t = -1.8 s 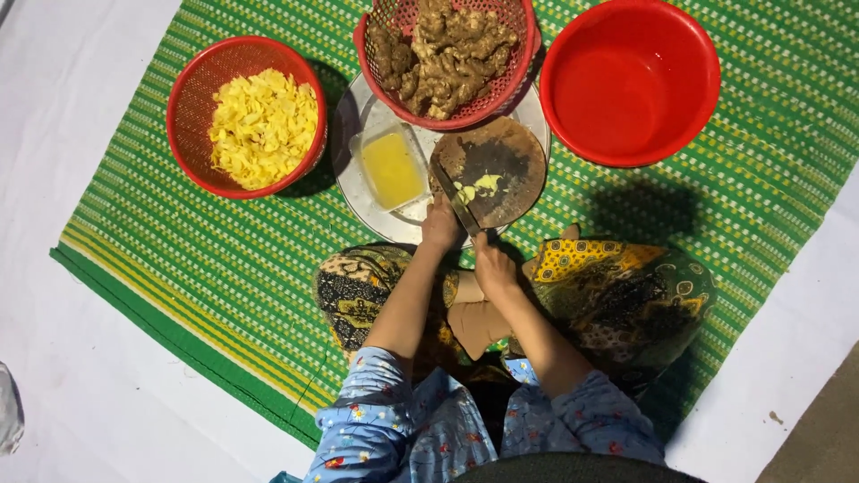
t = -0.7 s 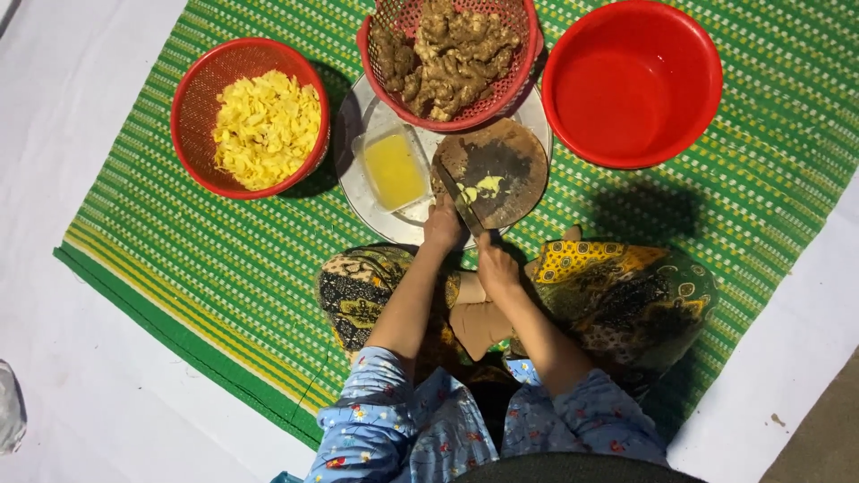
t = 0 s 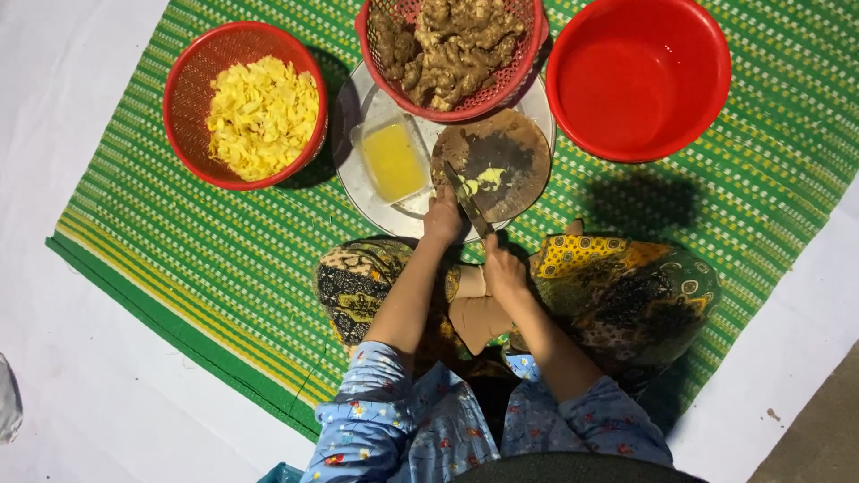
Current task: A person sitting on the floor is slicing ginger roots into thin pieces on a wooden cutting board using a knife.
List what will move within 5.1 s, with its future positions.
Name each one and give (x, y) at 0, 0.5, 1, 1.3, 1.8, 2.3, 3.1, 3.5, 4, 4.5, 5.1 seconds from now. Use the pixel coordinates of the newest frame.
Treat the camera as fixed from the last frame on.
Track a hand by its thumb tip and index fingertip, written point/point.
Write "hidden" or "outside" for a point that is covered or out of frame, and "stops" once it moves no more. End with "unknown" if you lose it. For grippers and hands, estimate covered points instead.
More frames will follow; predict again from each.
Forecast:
kitchen knife: (468, 205) (470, 209) (469, 208) (466, 198) (491, 196) (501, 200) (483, 206) (476, 213) (469, 216) (460, 224) (463, 223)
right hand: (495, 259)/(492, 246) (495, 262)/(493, 250) (496, 262)/(492, 251) (489, 244)/(487, 238) (505, 244)/(501, 254) (504, 252)/(509, 248) (490, 262)/(494, 255) (483, 263)/(490, 255) (474, 270)/(483, 259) (474, 275)/(481, 266) (480, 276)/(486, 274)

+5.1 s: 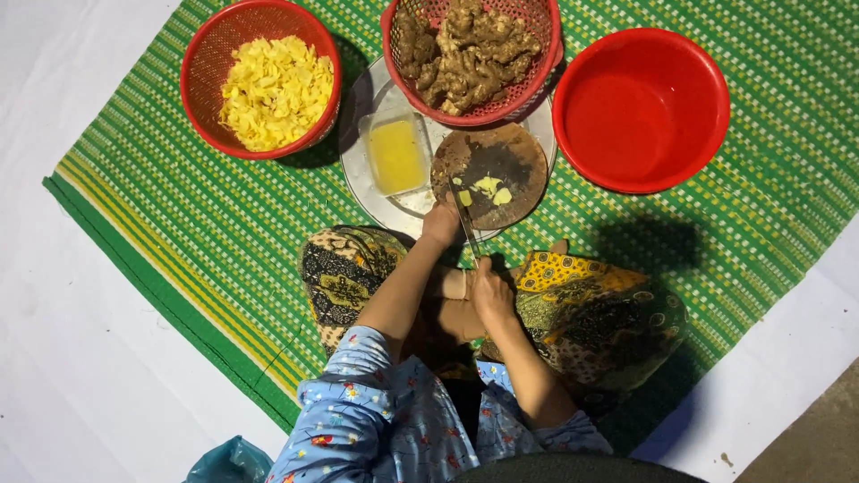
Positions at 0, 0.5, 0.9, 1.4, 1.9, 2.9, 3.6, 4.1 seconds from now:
kitchen knife: (466, 221) (468, 224) (469, 219) (468, 217) (465, 212) (487, 218) (481, 220) (475, 223)
right hand: (475, 275)/(480, 275) (477, 273)/(481, 272) (478, 270)/(481, 263) (481, 279)/(480, 268) (478, 266)/(479, 254) (483, 271)/(489, 266) stops

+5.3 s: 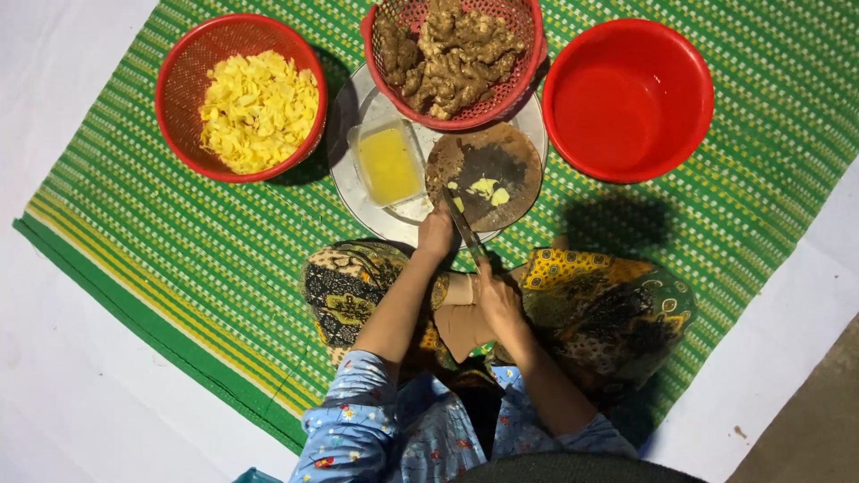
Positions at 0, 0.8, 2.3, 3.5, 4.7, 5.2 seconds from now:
right hand: (478, 282)/(482, 262) (480, 286)/(476, 257) (476, 286)/(471, 267) (476, 291)/(475, 276) (490, 296)/(483, 272) (487, 300)/(481, 274)

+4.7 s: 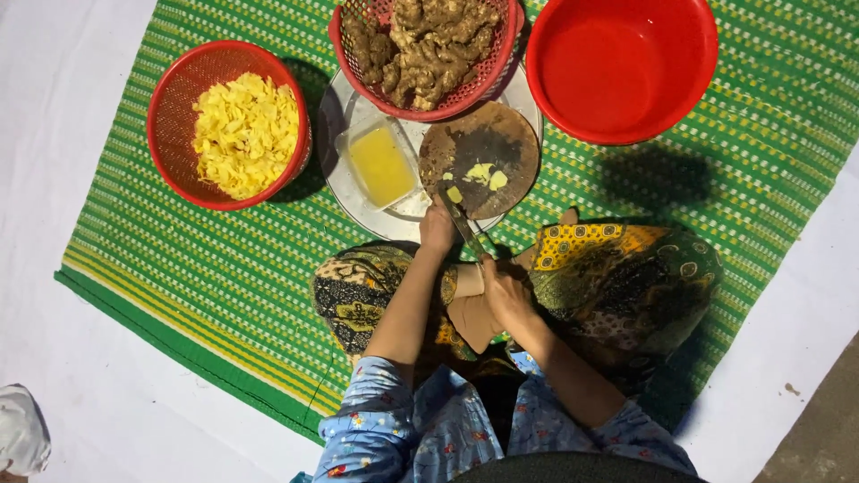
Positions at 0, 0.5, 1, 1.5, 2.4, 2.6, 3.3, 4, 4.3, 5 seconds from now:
kitchen knife: (464, 227) (465, 227) (460, 218) (456, 211) (466, 221) (466, 224) (463, 222) (465, 213) (463, 218) (456, 209)
right hand: (494, 284)/(485, 260) (493, 288)/(485, 261) (487, 277)/(479, 252) (481, 269)/(475, 246) (490, 276)/(482, 253) (493, 278)/(483, 254) (489, 277)/(479, 250) (486, 265)/(480, 243) (488, 275)/(480, 254) (482, 264)/(477, 244)

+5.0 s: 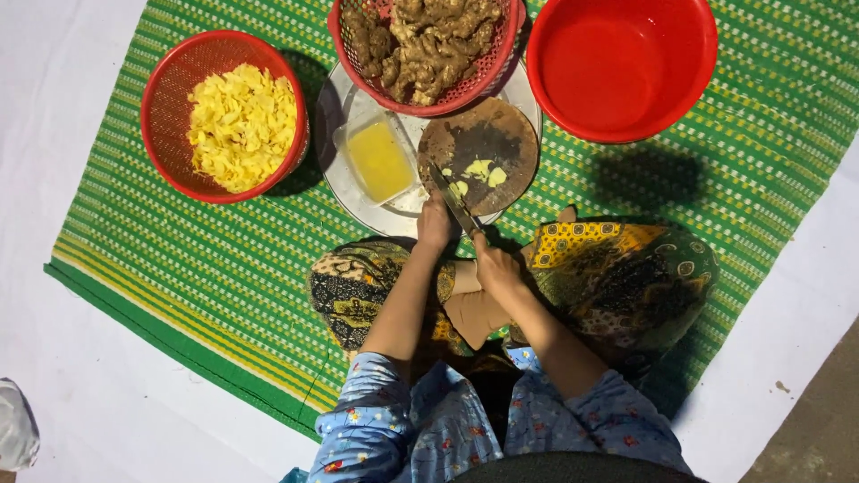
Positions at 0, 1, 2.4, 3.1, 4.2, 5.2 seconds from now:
kitchen knife: (455, 204) (456, 208) (479, 220) (470, 215) (468, 233) (460, 221)
left hand: (440, 211)/(439, 199) (443, 215)/(440, 206) (455, 189)/(438, 160) (438, 223)/(432, 212) stops
right hand: (480, 259)/(476, 239) (483, 262)/(477, 242) (492, 277)/(496, 251) (489, 275)/(489, 252) (498, 293)/(496, 268) (490, 275)/(484, 254)

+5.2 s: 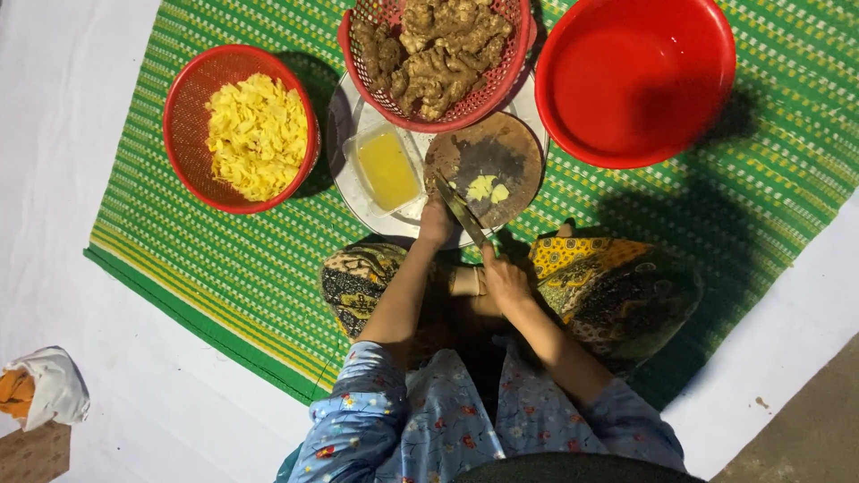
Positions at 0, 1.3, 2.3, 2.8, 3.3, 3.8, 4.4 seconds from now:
right hand: (494, 272)/(489, 249) (496, 277)/(491, 255) (500, 271)/(493, 249) (498, 255)/(496, 239) (488, 271)/(486, 246) stops

